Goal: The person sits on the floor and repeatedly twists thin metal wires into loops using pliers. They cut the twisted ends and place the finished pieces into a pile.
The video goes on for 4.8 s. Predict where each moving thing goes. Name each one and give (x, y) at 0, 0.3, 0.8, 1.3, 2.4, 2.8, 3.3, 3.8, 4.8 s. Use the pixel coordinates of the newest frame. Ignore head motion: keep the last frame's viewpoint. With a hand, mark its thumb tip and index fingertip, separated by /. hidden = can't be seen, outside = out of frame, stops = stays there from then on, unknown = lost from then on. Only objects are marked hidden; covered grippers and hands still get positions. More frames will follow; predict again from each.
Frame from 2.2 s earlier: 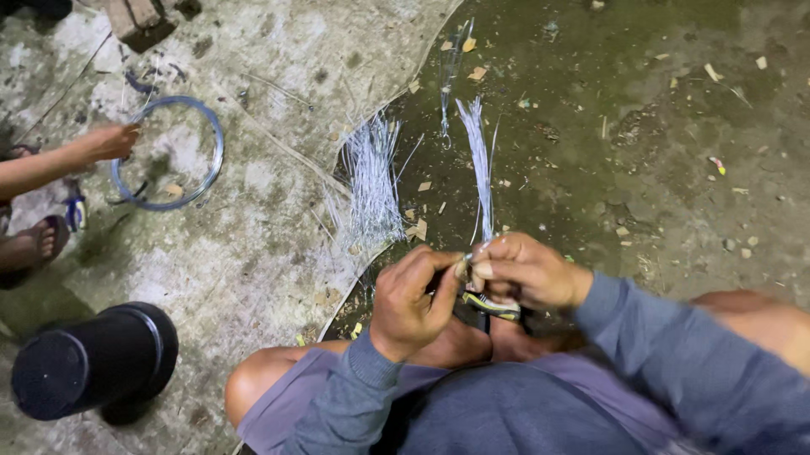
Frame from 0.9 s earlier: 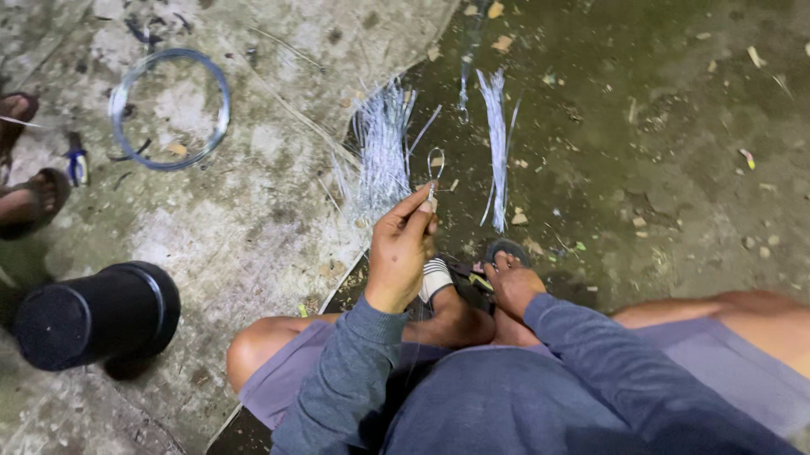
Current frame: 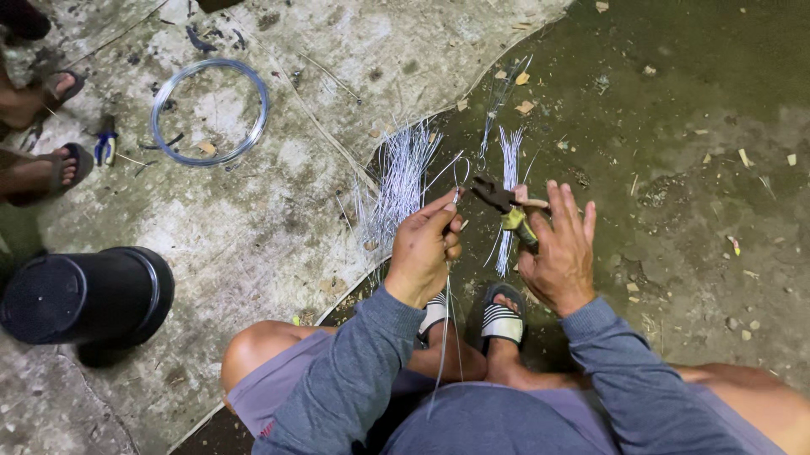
pliers with yellow-green handles: (509, 210) (497, 208) (498, 211) (493, 212) (531, 223) (530, 241) (687, 228) (522, 293) (511, 250)
long twisted wire strands with loop: (451, 259) (456, 262) (455, 265) (453, 266) (492, 225) (609, 239) (635, 185) (602, 166) (546, 171)
left hand: (450, 208)/(461, 190) (457, 210)/(467, 201) (460, 215)/(468, 213) (455, 214)/(461, 210) (482, 230)/(483, 205) (480, 252)/(478, 242) (489, 256)/(491, 240) (461, 258)/(463, 241) (479, 266)/(476, 261)
right hand: (532, 248)/(532, 217) (521, 250)/(525, 213) (525, 242)/(525, 220) (522, 246)/(522, 219) (521, 251)/(522, 236) (594, 263)/(570, 235) (642, 218)/(658, 203) (525, 325)/(514, 308) (526, 279)/(526, 253)

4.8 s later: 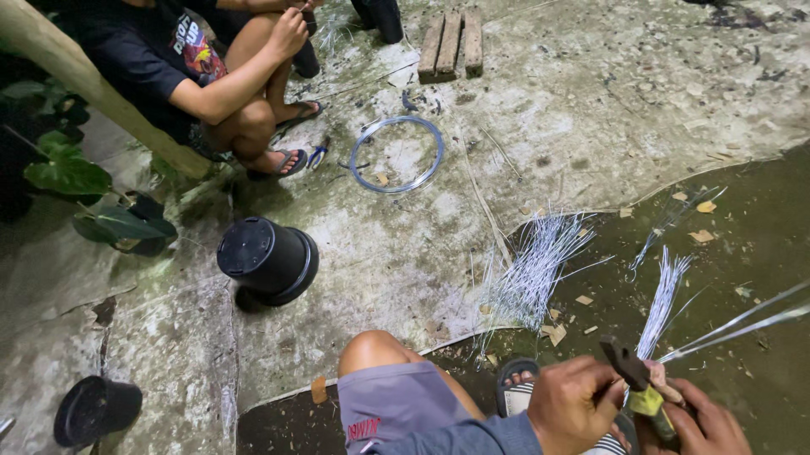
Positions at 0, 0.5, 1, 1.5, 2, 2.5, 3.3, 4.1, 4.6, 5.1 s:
pliers with yellow-green handles: (643, 389) (655, 382) (690, 372) (679, 390) (669, 393) (664, 388) (658, 390) (686, 412) (675, 410) outside
long twisted wire strands with loop: (734, 326) (755, 294) (633, 257) (645, 267) (658, 278) (710, 268) (673, 288) (728, 279) (695, 274) (809, 311)
left hand: (622, 388)/(618, 382) (626, 387)/(628, 378) (592, 319)/(603, 315) (594, 324)/(604, 320) (602, 341)/(610, 331) (629, 366)/(635, 356) (636, 380)/(638, 369) (643, 405)/(645, 399) (641, 404)/(639, 391) (655, 412)/(672, 386)
right hand: (652, 429)/(661, 400) (656, 407)/(673, 390) (696, 407)/(703, 376) (687, 437)/(696, 398) (683, 449)/(698, 405) (632, 427)/(686, 395) (643, 429)/(687, 409) (734, 450)/(736, 419) (693, 437)/(716, 422) (750, 419)/(721, 396)

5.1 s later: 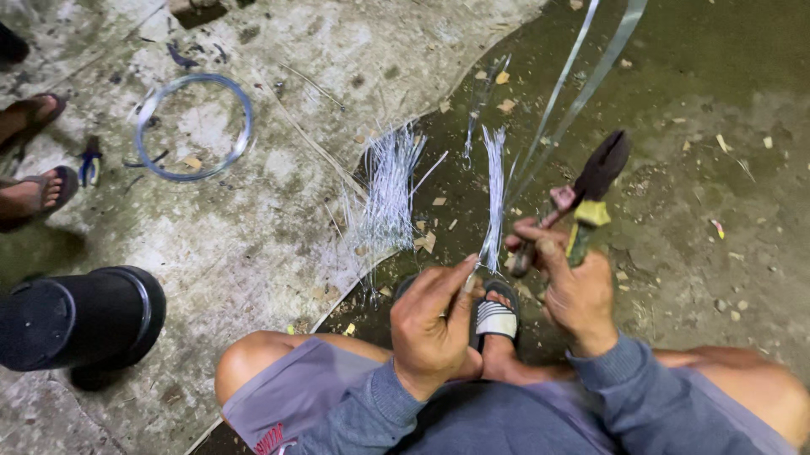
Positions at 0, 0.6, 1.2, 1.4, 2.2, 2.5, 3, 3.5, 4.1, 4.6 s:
pliers with yellow-green handles: (580, 209) (583, 207) (560, 247) (555, 246) (551, 240) (550, 234) (526, 243) (516, 261) (502, 259) (499, 260)
long twisted wire strands with loop: (547, 133) (590, 151) (577, 163) (566, 156) (578, 155) (560, 149) (587, 159) (463, 161) (487, 146) (478, 154)
left hand: (468, 281)/(471, 253) (486, 288)/(484, 268) (480, 287)/(483, 270) (478, 285)/(485, 269) (476, 276)/(487, 267) (474, 272)/(490, 263) (475, 298)/(474, 253) (434, 247)/(450, 234) (455, 260)/(469, 250) (456, 266)/(470, 263)
right hand: (542, 242)/(522, 233) (520, 246)/(515, 245) (505, 287)/(499, 284) (500, 285)/(496, 283) (497, 278)/(494, 273) (500, 277)/(497, 274) (501, 282)/(502, 274) (523, 280)/(522, 251) (520, 285)/(522, 254) (528, 287)/(527, 261)

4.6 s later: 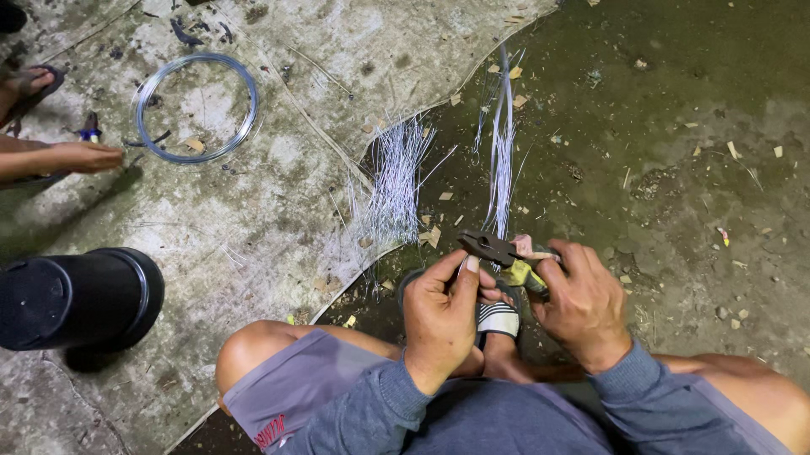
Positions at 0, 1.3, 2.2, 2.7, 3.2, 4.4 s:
pliers with yellow-green handles: (514, 260) (529, 299) (520, 303) (523, 302) (526, 307) (533, 294)
long twisted wire strands with loop: (501, 152) (589, 149) (577, 145) (579, 154) (583, 171) (570, 185)
left hand: (474, 265)/(487, 262) (467, 269)/(467, 252) (468, 274)/(468, 255) (474, 270)/(478, 267) (483, 277)/(488, 284) (474, 274)/(483, 274)
right hand: (541, 289)/(543, 263) (526, 334)/(504, 305) (513, 337)/(507, 320) (517, 326)/(509, 300) (514, 321)/(506, 294) (519, 311)/(506, 294)

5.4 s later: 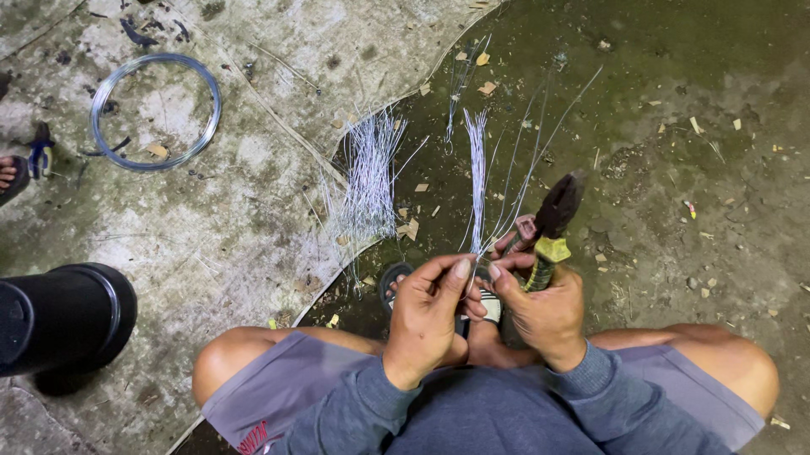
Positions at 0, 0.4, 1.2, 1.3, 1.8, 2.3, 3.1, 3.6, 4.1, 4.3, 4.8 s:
pliers with yellow-green handles: (544, 240) (521, 269) (509, 289) (505, 290) (493, 293) (492, 296) (471, 278) (457, 297) (471, 340) stops
long twisted wire strands with loop: (521, 177) (472, 148) (542, 157) (551, 166) (550, 174) (548, 171) (514, 156) (540, 181) (565, 225) (568, 226) (540, 226)
left hand: (466, 272)/(477, 263) (469, 282)/(468, 269) (436, 264)/(431, 250) (440, 267)/(435, 251) (441, 267)/(439, 256) (443, 262)/(451, 259) (429, 252)/(445, 247) (440, 261)/(448, 258) (462, 278)/(463, 275) (462, 278)/(465, 276) (455, 284)/(454, 279)
right hand: (496, 270)/(498, 266) (484, 279)/(492, 257) (499, 314)/(484, 294) (498, 320)/(484, 294) (492, 327)/(488, 308) (487, 325)/(486, 311) (469, 299)/(479, 286) (449, 303)/(454, 292) (475, 273)/(464, 271) (473, 266)/(463, 268) (470, 263)/(460, 267)

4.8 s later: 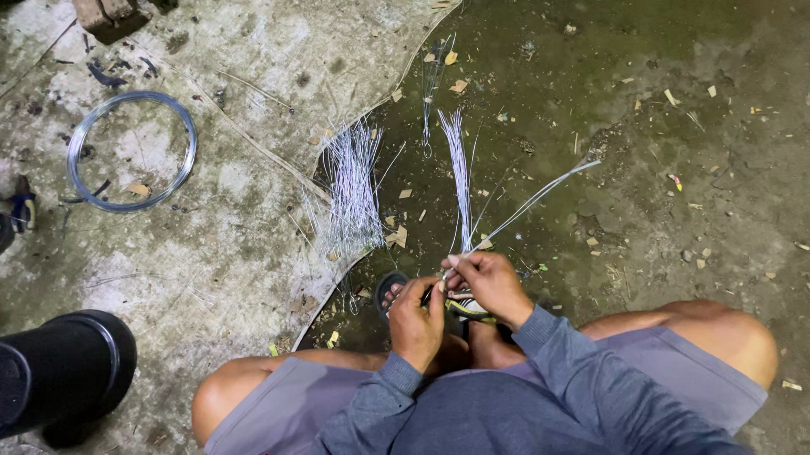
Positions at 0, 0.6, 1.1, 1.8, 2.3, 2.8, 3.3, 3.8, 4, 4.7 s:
long twisted wire strands with loop: (513, 220) (510, 230) (492, 243) (443, 258) (452, 163) (458, 172) (458, 172) hidden hidden hidden
thin looped wire piece: hidden hidden hidden hidden hidden hidden (349, 304) (357, 305) (358, 299) (385, 286)
single thin straight wire: hidden hidden hidden hidden hidden hidden (480, 278) (489, 265) stops
left hand: (438, 287)/(437, 282) (443, 297)/(443, 290) (436, 311)/(435, 305) (434, 317)/(430, 313) (346, 309)/(328, 308) (344, 324)/(340, 326) (354, 320)/(335, 309) (361, 317)/(359, 313) (371, 324)/(367, 318) (386, 322)/(393, 308)
right hand: (452, 261)/(443, 267) (461, 268)/(452, 279) (522, 203)/(512, 212) (437, 298)/(435, 301) (450, 186)/(452, 189) (463, 262)/(472, 264) (476, 260)/(477, 257) (496, 274)/(495, 274) (497, 275)/(497, 277) (499, 274)/(491, 270)

